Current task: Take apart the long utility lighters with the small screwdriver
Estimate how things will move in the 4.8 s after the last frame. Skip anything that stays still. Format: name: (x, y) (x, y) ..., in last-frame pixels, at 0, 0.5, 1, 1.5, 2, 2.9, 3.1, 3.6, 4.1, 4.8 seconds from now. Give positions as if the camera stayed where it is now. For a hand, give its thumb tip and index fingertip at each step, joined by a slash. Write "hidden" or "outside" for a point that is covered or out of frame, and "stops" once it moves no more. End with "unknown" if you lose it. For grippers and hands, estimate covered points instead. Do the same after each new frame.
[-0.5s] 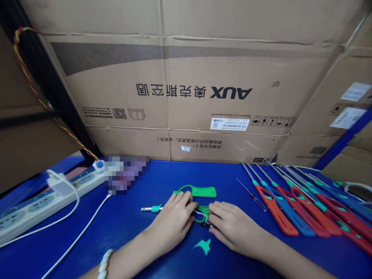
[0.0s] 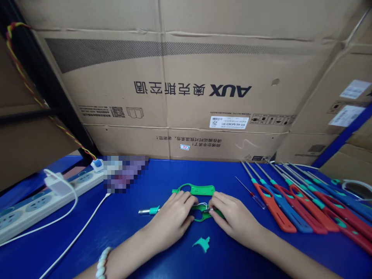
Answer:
teal plastic trigger: (202, 243) (202, 243) (202, 243) (202, 243) (202, 243) (202, 239) (199, 214) (199, 214) (202, 213) (202, 213)
left hand: (189, 216)/(198, 208) (191, 215)/(195, 212) (191, 215)/(195, 213) (192, 219)/(195, 215) (193, 220)/(195, 215) (198, 233)/(202, 236) (196, 211)/(198, 214) (196, 208)/(197, 211) (198, 209)/(200, 212) (195, 208)/(205, 210)

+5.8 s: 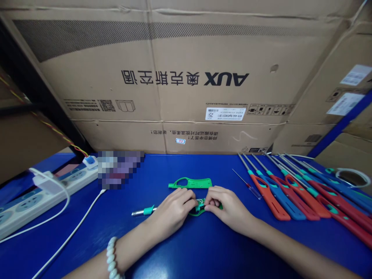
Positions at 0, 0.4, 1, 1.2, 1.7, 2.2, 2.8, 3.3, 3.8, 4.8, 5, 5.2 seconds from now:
green utility lighter: (196, 207) (197, 207) (198, 206) (199, 204) (197, 201) stops
teal plastic trigger: (198, 207) (199, 207) (200, 206) (200, 205) (197, 201) stops
left hand: (193, 203)/(199, 207) (195, 206)/(197, 209) (197, 209)/(195, 213) (196, 213)/(194, 213) (191, 204)/(195, 202) (185, 195)/(187, 199) (183, 195)/(187, 199) (176, 194)/(186, 199) (179, 193)/(187, 200) (177, 187)/(183, 190) stops
right hand: (206, 206)/(208, 209) (206, 206)/(209, 211) (207, 208)/(207, 213) (213, 213)/(208, 213) (208, 208)/(200, 204) (208, 208)/(202, 207) (207, 206)/(200, 207) (210, 204)/(204, 208) (212, 199)/(208, 204) (213, 185)/(209, 188) stops

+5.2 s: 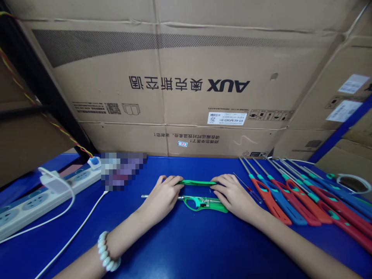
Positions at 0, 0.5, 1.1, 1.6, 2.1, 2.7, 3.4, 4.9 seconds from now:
green lighter casing half: (196, 183) (201, 185) (204, 194) (203, 200) (204, 201) (204, 202) (203, 202) (202, 197)
left hand: (179, 188)/(186, 189) (178, 186)/(184, 192) (182, 191)/(186, 195) (180, 198)/(188, 195) (183, 198)/(189, 197) (184, 198)/(186, 202) (181, 198)/(187, 202) (186, 200)/(188, 199)
right hand: (216, 189)/(211, 190) (221, 188)/(218, 185) (211, 200)/(207, 193) (212, 205)/(207, 198) (213, 206)/(208, 200) (213, 207)/(207, 200) (211, 208)/(205, 198) (210, 201)/(211, 201)

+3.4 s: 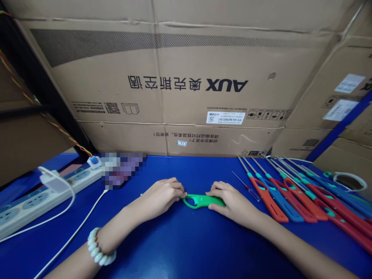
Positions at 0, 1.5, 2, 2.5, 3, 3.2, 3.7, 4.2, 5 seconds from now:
green utility lighter: (195, 201) (194, 197) (194, 199) (194, 181) (192, 191) (191, 195) (192, 192) (191, 194) (191, 196)
green lighter casing half: (202, 200) (201, 196) (200, 199) (203, 183) (199, 192) (199, 195) (200, 192) (199, 194) (199, 196)
left hand: (180, 196)/(187, 201) (186, 198)/(187, 198) (191, 198)/(193, 194) (169, 173)/(167, 171) (187, 192)/(182, 193) (186, 193)/(181, 197) (187, 194)/(185, 193) (186, 191)/(179, 195) (187, 194)/(180, 199)
right hand: (209, 206)/(204, 197) (209, 199)/(209, 199) (207, 206)/(210, 208) (215, 190)/(218, 192) (211, 196)/(214, 198) (211, 197)/(213, 197) (211, 198)/(213, 200) (211, 199)/(213, 200) (211, 198)/(210, 194)

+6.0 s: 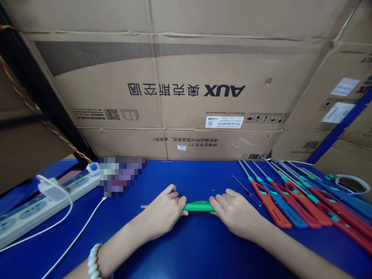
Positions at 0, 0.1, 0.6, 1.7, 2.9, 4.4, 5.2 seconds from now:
green utility lighter: (192, 207) (192, 205) (197, 189) (193, 203) (199, 212) (191, 208) (190, 209)
green lighter casing half: (199, 206) (199, 204) (207, 193) (200, 203) (203, 212) (200, 209) (202, 208)
tiny metal screw: (213, 190) (213, 190) (213, 190) (213, 190) (213, 190) (213, 191) (208, 201)
left hand: (191, 208)/(181, 212) (191, 206)/(181, 210) (182, 191)/(184, 187) (190, 205)/(185, 209) (200, 216)/(202, 208) (196, 217)/(210, 210) (195, 214)/(205, 208)
right hand: (213, 206)/(210, 201) (213, 205)/(211, 200) (213, 199)/(213, 200) (209, 211)/(210, 211) (202, 218)/(208, 213) (217, 191)/(214, 194) (211, 201)/(211, 206)

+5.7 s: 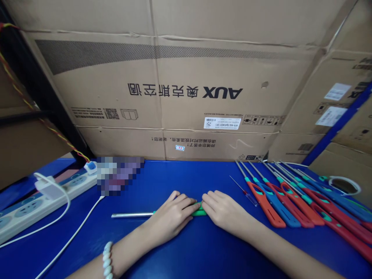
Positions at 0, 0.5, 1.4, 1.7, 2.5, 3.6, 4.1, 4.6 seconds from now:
small red-handled screwdriver: (245, 193) (245, 193) (245, 193) (245, 193) (243, 193) (222, 184) (215, 190) (215, 191)
right hand: (206, 204)/(205, 209) (206, 206)/(205, 212) (206, 205)/(206, 210) (206, 204)/(207, 211) (246, 196)/(247, 196) (227, 178)/(224, 176) (220, 187)/(215, 186) (219, 188)/(214, 186)

